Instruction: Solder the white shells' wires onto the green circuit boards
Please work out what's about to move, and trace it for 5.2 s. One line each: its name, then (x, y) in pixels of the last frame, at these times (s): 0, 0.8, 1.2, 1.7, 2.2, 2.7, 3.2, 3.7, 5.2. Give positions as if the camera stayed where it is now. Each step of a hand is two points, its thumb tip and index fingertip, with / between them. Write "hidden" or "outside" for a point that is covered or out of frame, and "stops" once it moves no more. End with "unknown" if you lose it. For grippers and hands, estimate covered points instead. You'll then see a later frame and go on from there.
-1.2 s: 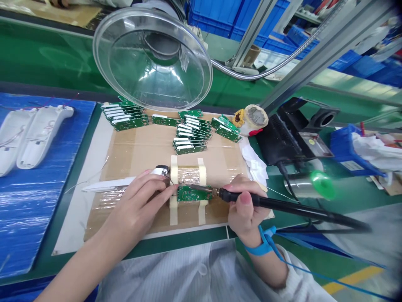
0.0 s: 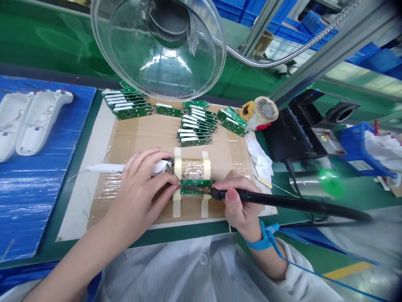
black soldering iron: (246, 196) (247, 193) (244, 193) (228, 201) (216, 211) (217, 213) (239, 214) (272, 226) (269, 224)
white plastic shell with wires: (122, 168) (121, 166) (122, 164) (138, 171) (179, 217) (193, 230) (191, 233) (193, 239) (194, 242)
left hand: (171, 180)/(174, 187) (171, 179)/(174, 186) (172, 178)/(174, 186) (152, 184)/(160, 184) (166, 227)/(183, 218) (189, 213)/(195, 219) (188, 205)/(197, 209) (189, 195)/(188, 202) (193, 193)/(188, 201)
right hand: (221, 189)/(214, 190) (225, 187)/(215, 186) (222, 187)/(214, 186) (209, 198)/(208, 182) (186, 251)/(199, 192) (187, 250)/(202, 192) (211, 223)/(219, 192) (250, 216)/(234, 208) (246, 213)/(234, 208)

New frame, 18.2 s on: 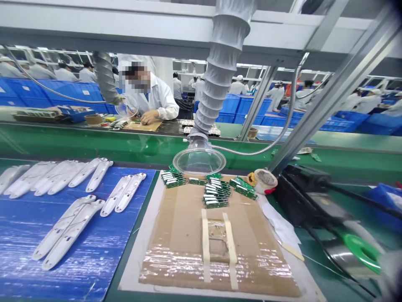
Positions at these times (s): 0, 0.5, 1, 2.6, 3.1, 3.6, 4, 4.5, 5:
black soldering iron: (322, 186) (322, 186) (322, 186) (322, 186) (338, 188) (301, 215) (263, 243) (256, 241) (258, 240)
white plastic shell with wires: (130, 192) (130, 192) (129, 194) (186, 262) (188, 265) (183, 278) (183, 291) (182, 301) (182, 296)

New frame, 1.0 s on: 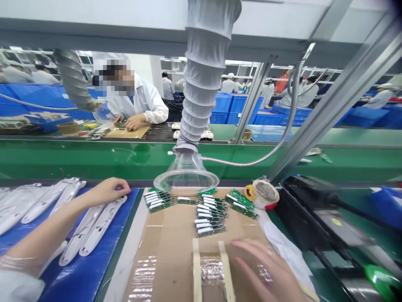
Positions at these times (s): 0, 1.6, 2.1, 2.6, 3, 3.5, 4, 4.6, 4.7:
black soldering iron: (336, 204) (336, 204) (353, 212) (316, 257) outside outside outside outside outside
white plastic shell with wires: (102, 225) outside outside outside outside outside outside outside outside
left hand: (137, 188)/(126, 193) (180, 245)/(178, 240) (188, 254)/(187, 258) (196, 279)/(193, 298) (195, 285)/outside (195, 284)/outside (198, 283)/outside (196, 281)/(194, 301) (194, 283)/(196, 298)
right hand: (234, 253)/(225, 242) (354, 260)/(374, 238) (323, 198)/(335, 198) unknown

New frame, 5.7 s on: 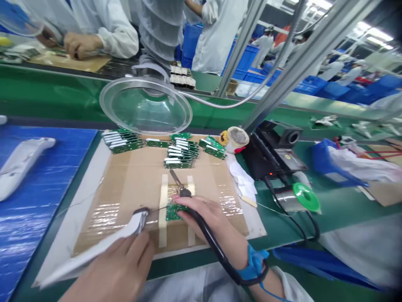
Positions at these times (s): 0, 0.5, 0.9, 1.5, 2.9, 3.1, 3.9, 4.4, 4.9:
black soldering iron: (196, 216) (229, 201) (224, 216) (226, 216) (230, 210) (230, 211) (220, 212) (218, 216) (198, 237)
white plastic shell with wires: (100, 247) (116, 219) (101, 226) (99, 227) (102, 216) (102, 219) (104, 219) (103, 220) (164, 242)
left hand: (130, 257)/(152, 248) (142, 229)/(163, 215) (151, 213)/(158, 219) (154, 213)/(160, 218) (146, 214)/(159, 207) (149, 214)/(160, 210) (156, 209)/(160, 212) (153, 210)/(159, 211) (152, 271)/(163, 236)
right hand: (181, 215)/(172, 200) (219, 197)/(209, 192) (208, 209)/(201, 214) (211, 208)/(202, 213) (218, 203)/(208, 208) (216, 203)/(206, 209) (201, 208)/(195, 211) (202, 214)/(197, 203) (171, 282)/(180, 218)

